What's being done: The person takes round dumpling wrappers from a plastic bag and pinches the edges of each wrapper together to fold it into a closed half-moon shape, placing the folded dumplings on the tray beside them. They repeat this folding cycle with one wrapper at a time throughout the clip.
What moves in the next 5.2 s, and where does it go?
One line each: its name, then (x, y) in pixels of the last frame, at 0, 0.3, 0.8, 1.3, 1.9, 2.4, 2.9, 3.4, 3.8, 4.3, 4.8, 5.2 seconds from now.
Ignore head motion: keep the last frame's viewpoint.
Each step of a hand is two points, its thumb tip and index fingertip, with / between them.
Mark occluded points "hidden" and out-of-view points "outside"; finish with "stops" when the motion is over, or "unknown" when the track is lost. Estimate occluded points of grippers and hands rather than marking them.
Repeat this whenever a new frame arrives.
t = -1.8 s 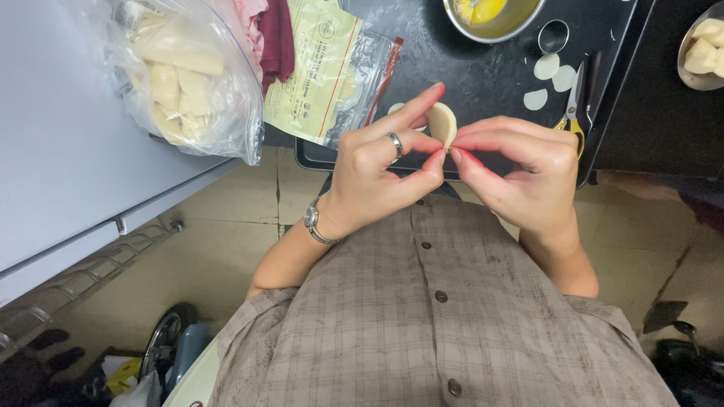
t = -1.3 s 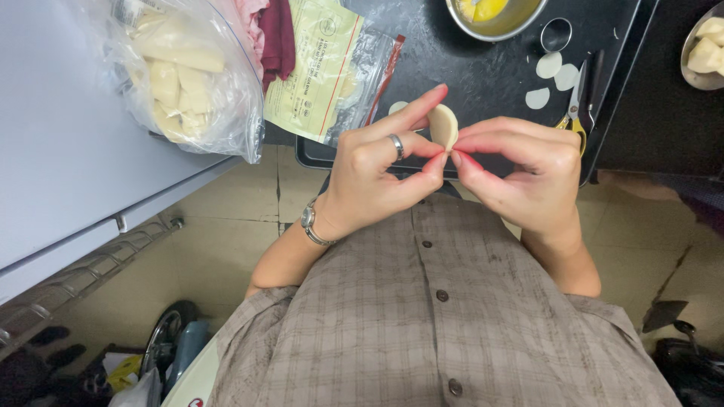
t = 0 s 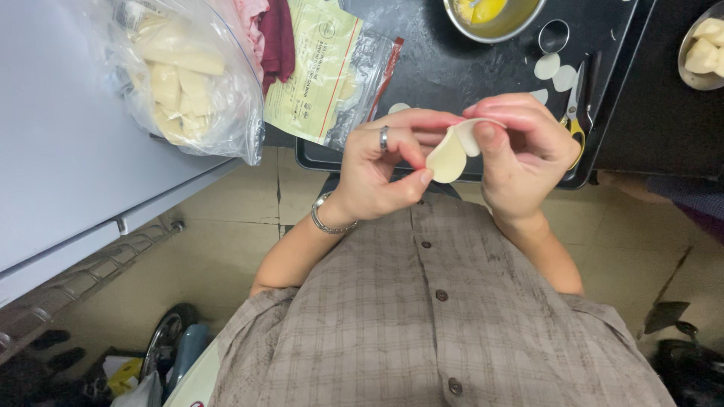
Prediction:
stack of round dough wrappers: (447, 158) (425, 128) (447, 126) (444, 125) (445, 130) (443, 135) (442, 139) (444, 142) (446, 149) (439, 130) (446, 119) (442, 128)
left hand: (431, 169)/(417, 173) (413, 140)/(408, 142) (441, 157)/(442, 143) (439, 159)/(439, 145) (439, 160)/(435, 152) (439, 165)/(436, 156) (436, 168)/(436, 159) (439, 159)/(433, 156) (439, 158)/(418, 165) (438, 150)/(433, 146) (439, 153)/(441, 139) (438, 159)/(434, 149)
right hand: (478, 122)/(483, 113) (469, 137)/(488, 107) (459, 152)/(465, 139) (458, 152)/(460, 140) (457, 154)/(458, 139) (456, 158)/(458, 145) (455, 161)/(455, 149) (455, 147)/(462, 137) (468, 131)/(475, 125) (447, 163)/(457, 142) (457, 149)/(461, 136) (457, 152)/(458, 142)

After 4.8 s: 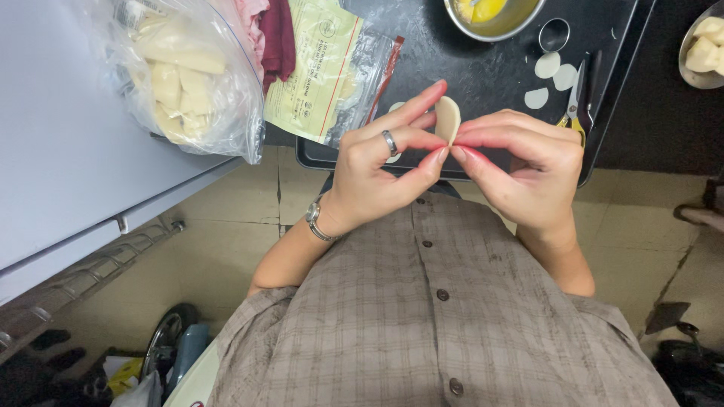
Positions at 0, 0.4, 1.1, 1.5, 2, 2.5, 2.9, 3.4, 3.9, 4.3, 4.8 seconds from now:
stack of round dough wrappers: (448, 119) (444, 127) (439, 135) (440, 137) (448, 131) (421, 127) (457, 118) (455, 128) stops
left hand: (441, 153)/(443, 139) (440, 159)/(436, 149) (440, 167)/(436, 153) (436, 164)/(434, 154) (436, 157)/(427, 148) (397, 124)/(391, 126) (444, 147)/(445, 137) (441, 159)/(449, 141) (441, 162)/(449, 146) stops
right hand: (459, 149)/(463, 135) (458, 152)/(460, 142) (456, 161)/(457, 149) (453, 169)/(453, 149) (459, 143)/(463, 138) (501, 121)/(506, 122) (459, 151)/(464, 135) (462, 155)/(464, 140) stops

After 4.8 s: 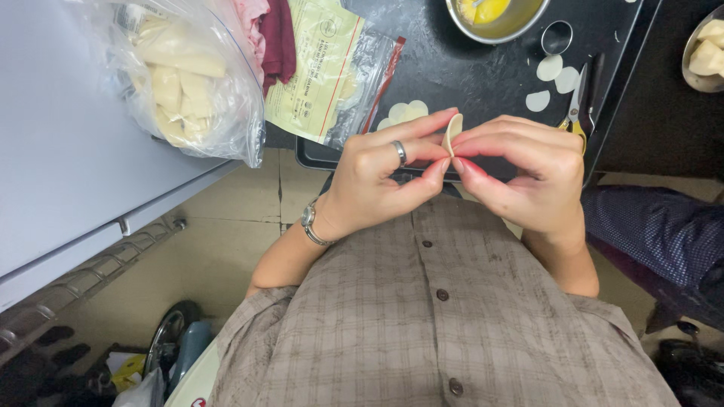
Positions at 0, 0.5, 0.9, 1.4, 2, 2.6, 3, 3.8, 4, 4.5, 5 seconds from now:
stack of round dough wrappers: (452, 133) (453, 136) (461, 132) (450, 117) (429, 117) (410, 118) (413, 120) (420, 150) (411, 155) (420, 155) (416, 134)
left hand: (442, 166)/(446, 152) (440, 168)/(444, 155) (445, 159)/(451, 134) (432, 137)/(438, 133) (406, 118)/(411, 115) (369, 150)/(369, 132) (368, 156)/(365, 145) (385, 157)/(384, 139) (385, 160)/(382, 150) (396, 163)/(392, 153) (395, 136)/(387, 119)
right hand: (459, 160)/(460, 145) (463, 160)/(464, 147) (459, 151)/(464, 141) (445, 135)/(457, 133) (449, 112)/(457, 113) (413, 128)/(414, 105) (412, 130)/(416, 114) (423, 159)/(424, 148) (413, 160)/(413, 147) (418, 154)/(417, 148) (416, 135)/(420, 128)

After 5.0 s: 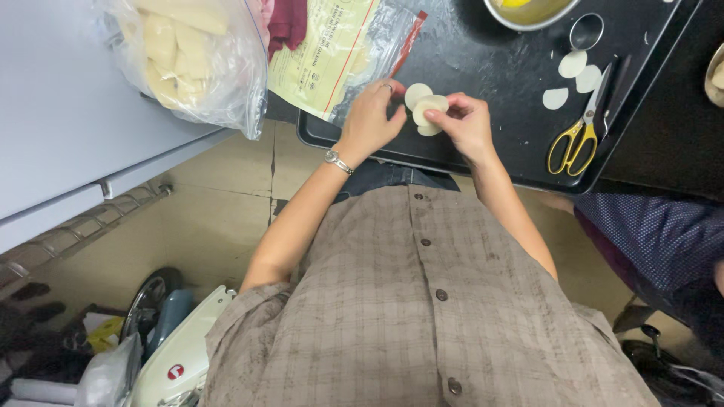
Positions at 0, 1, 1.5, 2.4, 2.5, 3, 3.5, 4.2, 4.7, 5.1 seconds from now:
yellow zip pouch with red seal: (339, 57) (316, 24) (343, 42) (105, 98) stops
clear plastic bag of dough sheets: (190, 59) (190, 59) (190, 59) (163, 32) (148, 32) (151, 34) (166, 27) (155, 24) (2, 35) (152, 16)
left hand: (407, 112)/(400, 92) (324, 36)/(319, 39) (373, 72)/(366, 29) (257, 69)/(255, 68) (204, 78)/(204, 75) (82, 97)/(72, 96) (91, 60)/(73, 57) (72, 47)/(49, 41) (76, 60)/(54, 52) (97, 52)/(73, 42)
right hand: (428, 113)/(433, 106) (356, 16)/outside (434, 6)/(406, 14) (270, 108)/(242, 96) (252, 101)/(224, 84) (183, 40)/(177, 35) (210, 3)/outside (185, 2)/outside unknown

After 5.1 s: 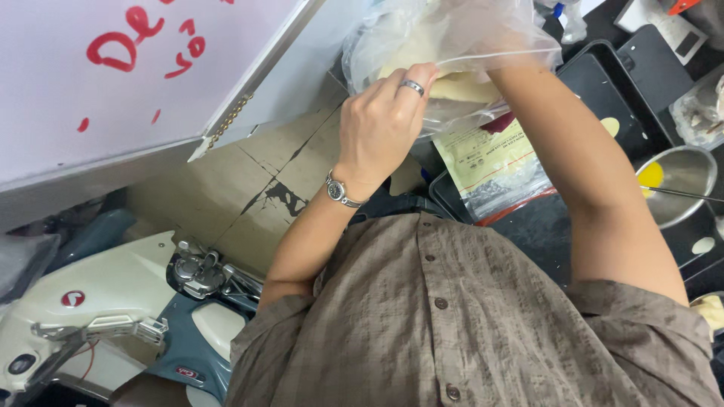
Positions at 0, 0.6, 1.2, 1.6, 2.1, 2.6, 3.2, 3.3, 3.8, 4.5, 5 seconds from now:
clear plastic bag of dough sheets: (443, 66) (441, 69) (444, 68) (443, 68) (443, 67) (441, 69) (447, 74) (443, 75) (433, 82) (429, 87) (429, 80)
left hand: (428, 82)/(426, 70) (409, 85)/(404, 81) (427, 75)/(420, 70) (430, 74)/(424, 69) (425, 75)/(417, 75) (419, 68)/(412, 65) (382, 63)/(376, 63) (380, 69)/(375, 69) (380, 115)/(376, 110) (378, 127)/(369, 78) (396, 155)/(405, 141)
right hand: (446, 31)/(438, 18) (481, 60)/(471, 49) (449, 51)/(447, 39) (439, 48)/(440, 36) (427, 34)/(427, 24) (444, 39)/(444, 31) (559, 164)/(566, 165) (557, 176)/(562, 172) (413, 100)/(408, 92) (431, 76)/(422, 55) (422, 81)/(409, 63)

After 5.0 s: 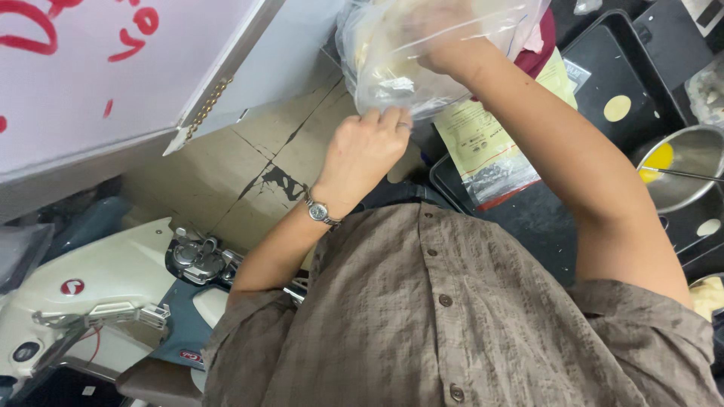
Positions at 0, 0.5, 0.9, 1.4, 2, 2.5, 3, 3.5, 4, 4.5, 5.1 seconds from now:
left hand: (394, 137)/(403, 121) (397, 170)/(399, 164) (399, 167)/(395, 162) (399, 162)/(397, 157) (394, 160)/(397, 153) (389, 160)/(386, 155) (393, 164)/(386, 160) (395, 162)/(393, 157) (395, 163)/(389, 160) (371, 166)/(372, 162) (372, 177)/(375, 171)
right hand: (422, 55)/(408, 36) (450, 38)/(450, 38) (399, 43)/(399, 31) (436, 37)/(439, 25) (540, 138)/(549, 124) (390, 67)/(381, 61) (415, 57)/(411, 48) (401, 47)/(402, 44) (440, 62)/(440, 53) (381, 73)/(383, 62) (377, 83)/(366, 69)

